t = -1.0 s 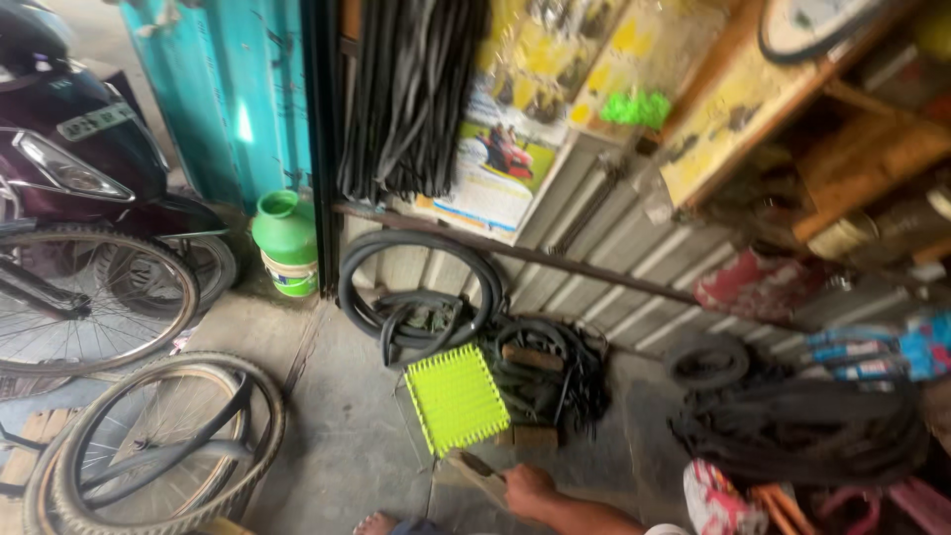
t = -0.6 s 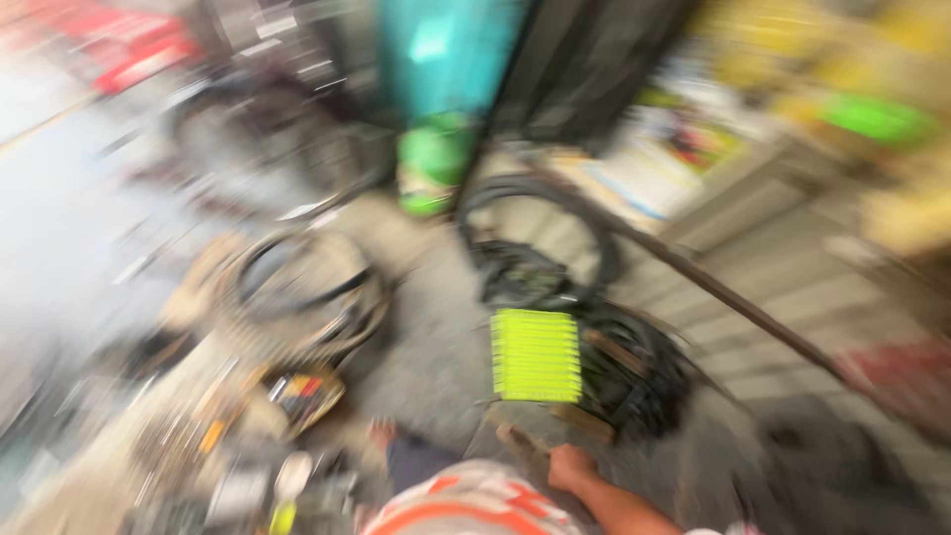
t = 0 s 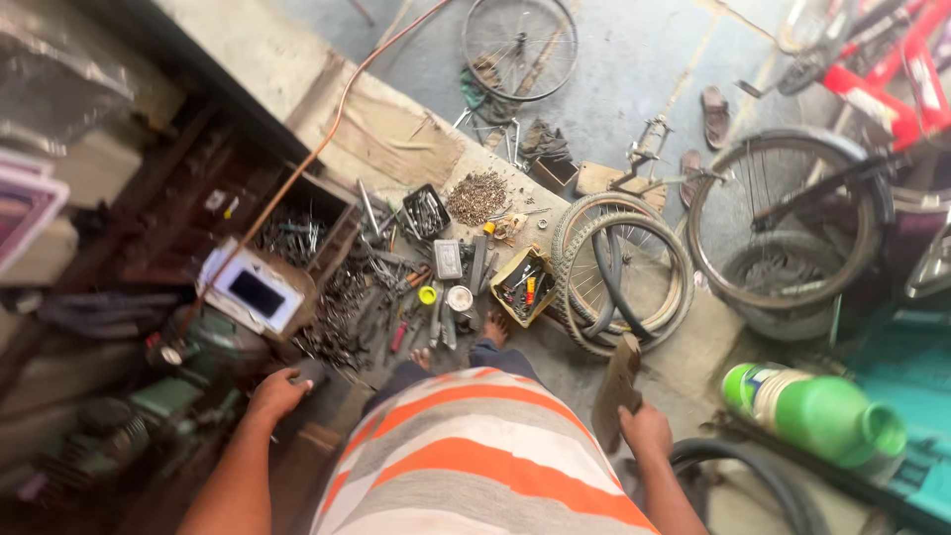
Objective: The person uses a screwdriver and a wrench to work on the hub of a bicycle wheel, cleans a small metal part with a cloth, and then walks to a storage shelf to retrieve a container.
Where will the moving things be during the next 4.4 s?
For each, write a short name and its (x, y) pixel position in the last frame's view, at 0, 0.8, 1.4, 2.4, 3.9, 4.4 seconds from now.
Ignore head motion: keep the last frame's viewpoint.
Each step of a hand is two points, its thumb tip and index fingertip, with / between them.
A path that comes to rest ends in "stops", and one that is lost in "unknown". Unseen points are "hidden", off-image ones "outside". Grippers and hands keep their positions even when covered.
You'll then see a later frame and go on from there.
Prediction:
notched wooden block: (615, 392) (583, 260) (533, 155) (497, 111) (576, 112) (571, 124)
left hand: (316, 379)/(301, 367) (342, 275)/(343, 266) (328, 11)/(333, 10) outside (472, 92)/(476, 95) (488, 90)/(492, 91)
right hand: (619, 407)/(632, 400) (589, 283)/(598, 278) (529, 160)/(551, 172) (483, 105)/(485, 129) (564, 116)/(566, 127) (563, 125)/(563, 136)

